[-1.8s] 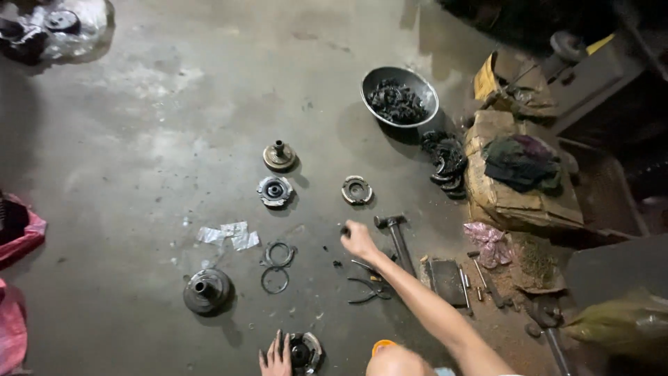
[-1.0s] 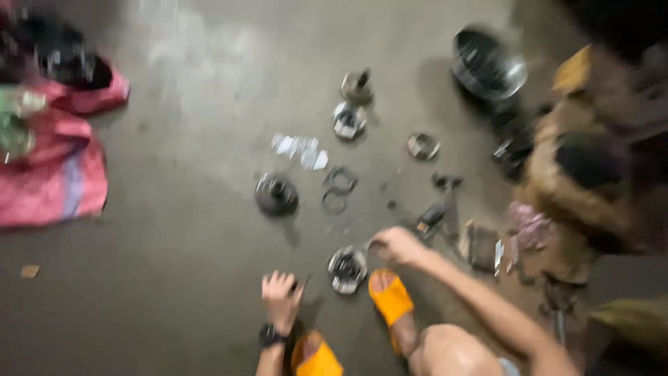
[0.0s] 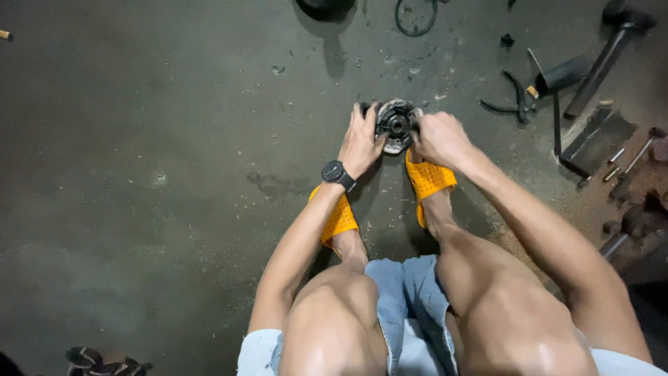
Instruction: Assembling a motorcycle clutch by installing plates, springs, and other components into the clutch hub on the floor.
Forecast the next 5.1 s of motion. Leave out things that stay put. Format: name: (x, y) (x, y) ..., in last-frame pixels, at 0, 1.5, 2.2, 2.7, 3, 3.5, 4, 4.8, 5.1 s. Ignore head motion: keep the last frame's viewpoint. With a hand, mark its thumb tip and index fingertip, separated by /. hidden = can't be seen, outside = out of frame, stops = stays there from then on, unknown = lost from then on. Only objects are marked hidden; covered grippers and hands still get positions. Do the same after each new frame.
round clutch shoe assembly: (398, 125) (405, 123) (409, 121) (414, 127) (400, 121) (402, 128) stops
thin black-handled pick tool: (414, 127) (398, 147) (446, 120) (484, 98) (450, 121) (426, 123) (425, 134) (416, 148) (421, 131)
left hand: (386, 136)/(377, 102) (386, 126)/(382, 108) (390, 120)/(387, 102) (399, 147)/(423, 102) (405, 145)/(388, 109) (398, 165)/(383, 135) (394, 139)/(387, 105) (392, 135)/(387, 106) (392, 136)/(382, 114)
right hand: (411, 140)/(419, 139) (403, 146)/(401, 142) (420, 111)/(425, 115) (501, 107)/(501, 107) (458, 124)/(463, 123) (435, 124)/(438, 131) (425, 139)/(435, 144) (410, 151)/(413, 148) (423, 141)/(428, 144)

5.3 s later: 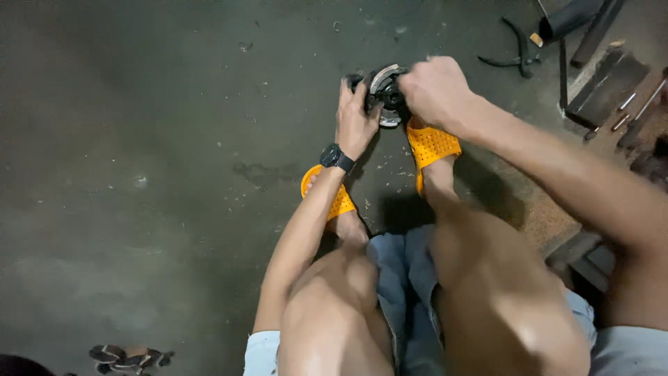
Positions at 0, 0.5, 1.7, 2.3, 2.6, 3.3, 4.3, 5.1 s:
thin black-handled pick tool: (400, 79) hidden (389, 124) (405, 86) (407, 85) (411, 82) (421, 70) (393, 126)
left hand: (375, 105)/(371, 79) (379, 104)/(369, 75) (380, 104)/(370, 83) (372, 99)/(370, 85) (375, 100)/(371, 75) (393, 133)/(369, 101) (380, 107)/(370, 82) (382, 108)/(374, 84)
right hand: (413, 88)/(421, 96) (406, 71)/(413, 71) (391, 128)/(390, 127) (411, 89)/(409, 102) (399, 71)/(399, 62) (421, 90)/(425, 90) (435, 73)/(438, 76) (397, 129)/(393, 128)

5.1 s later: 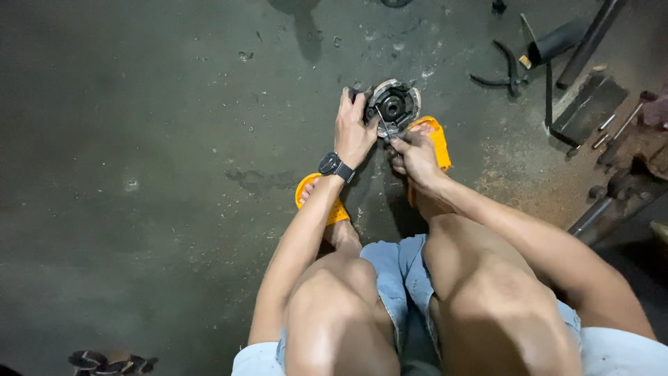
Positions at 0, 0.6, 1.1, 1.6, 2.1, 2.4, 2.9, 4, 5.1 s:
round clutch shoe assembly: (394, 108) (392, 107) (395, 111) (408, 79) (408, 79) (402, 82) (396, 65) (394, 59) (393, 71)
thin black-handled pick tool: (388, 137) (400, 131) (423, 82) (560, 32) outside stops
black pliers: (506, 75) (506, 75) (506, 75) (506, 75) (506, 75) (483, 120) (445, 85) (436, 73) (433, 68)
left hand: (379, 120)/(371, 97) (379, 112)/(369, 93) (381, 111)/(370, 92) (386, 65)/(387, 63) (349, 123)/(350, 110) (407, 116)/(384, 57) (396, 103)/(393, 34) (399, 101)/(389, 34) (402, 102)/(378, 42)
right hand: (393, 140)/(389, 140) (397, 119)/(396, 120) (441, 96)/(441, 92) (567, 43)/(567, 31) (499, 103)/(525, 76) (481, 118)/(484, 114) (460, 78)/(446, 81) (439, 74)/(438, 83) (432, 60)/(427, 69)

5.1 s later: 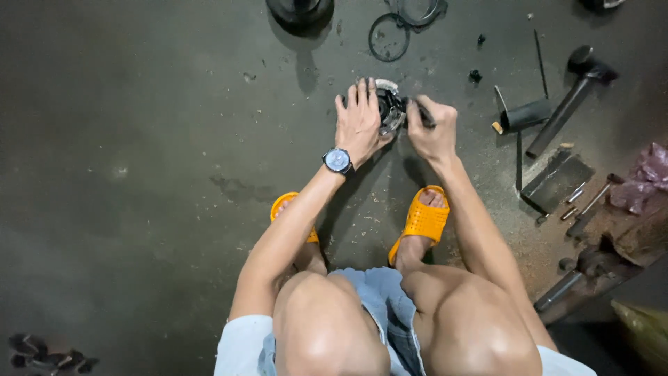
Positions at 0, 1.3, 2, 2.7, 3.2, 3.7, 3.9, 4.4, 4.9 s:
round clutch shoe assembly: (383, 107) (388, 102) (392, 102) (387, 112) (383, 121) stops
black pliers: (414, 109) (437, 104) (455, 113) (460, 137) stops
black dotted cloth: hidden hidden hidden hidden outside outside outside (482, 99) (190, 124)
left hand: (388, 136)/(372, 79) (400, 131)/(373, 76) (398, 135)/(381, 75) (395, 138)/(379, 101) unknown
right hand: (411, 99)/(406, 106) (437, 94)/(429, 88) (453, 110)/(455, 129) (526, 111)/(536, 102) outside outside outside outside outside

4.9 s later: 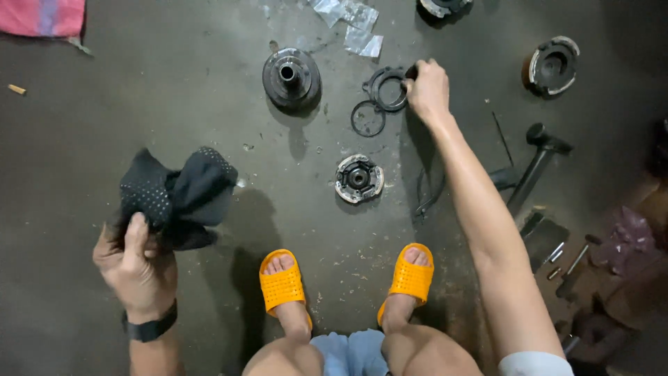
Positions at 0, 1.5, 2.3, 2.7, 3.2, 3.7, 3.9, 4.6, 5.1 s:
black dotted cloth: (177, 196) (380, 157) (345, 187) (378, 184) (355, 186) (344, 182) (370, 182) (368, 201) (353, 197)
metal ring plate with three tabs: (390, 89) (346, 140) (333, 168) (341, 161) hidden hidden hidden hidden (340, 170)
left hand: (145, 214)/(149, 205) (315, 153)/(327, 159) (293, 157)/(310, 169) (303, 156)/(322, 176) (301, 167)/(320, 174) (293, 176)/(313, 186) (319, 174)/(333, 194) (350, 172)/(346, 195) (311, 161)/(320, 189)
right hand: (408, 81)/(418, 77) (417, 149)/(409, 136) (340, 182)/(358, 168) (408, 170)/(398, 168) (357, 170)/(361, 174) (356, 176)/(355, 169) (387, 152)/(384, 165) (371, 174)/(372, 170) (361, 177)/(360, 188)

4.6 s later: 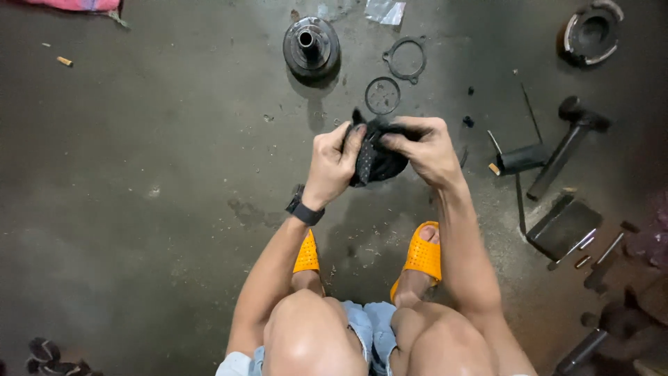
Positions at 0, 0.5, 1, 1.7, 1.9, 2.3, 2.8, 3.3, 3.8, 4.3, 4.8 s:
black dotted cloth: (376, 154) (362, 153) (351, 151) (369, 145) (372, 147) (376, 152) (356, 154) (383, 158) (364, 162) (359, 141) (358, 151)
metal ring plate with three tabs: hidden (352, 130) (346, 129) (363, 129) (371, 131) (373, 134) (353, 136) (378, 139) (363, 147) (337, 125) (349, 133)
left hand: (359, 125)/(355, 150) (323, 118)/(331, 147) (321, 112)/(327, 145) (328, 130)/(344, 150) (327, 129)/(339, 155) (349, 121)/(353, 150) (319, 127)/(334, 148) (354, 136)/(367, 149) (337, 137)/(346, 158) (303, 125)/(323, 137) (321, 127)/(339, 144)
right hand: (381, 130)/(382, 126) (371, 134)/(371, 146) (356, 124)/(360, 140) (384, 125)/(380, 131) (394, 122)/(396, 130) (383, 127)/(384, 130) (367, 147)/(367, 144) (388, 121)/(397, 143) (379, 140)/(376, 154) (396, 136)/(392, 134) (368, 129)/(368, 144)

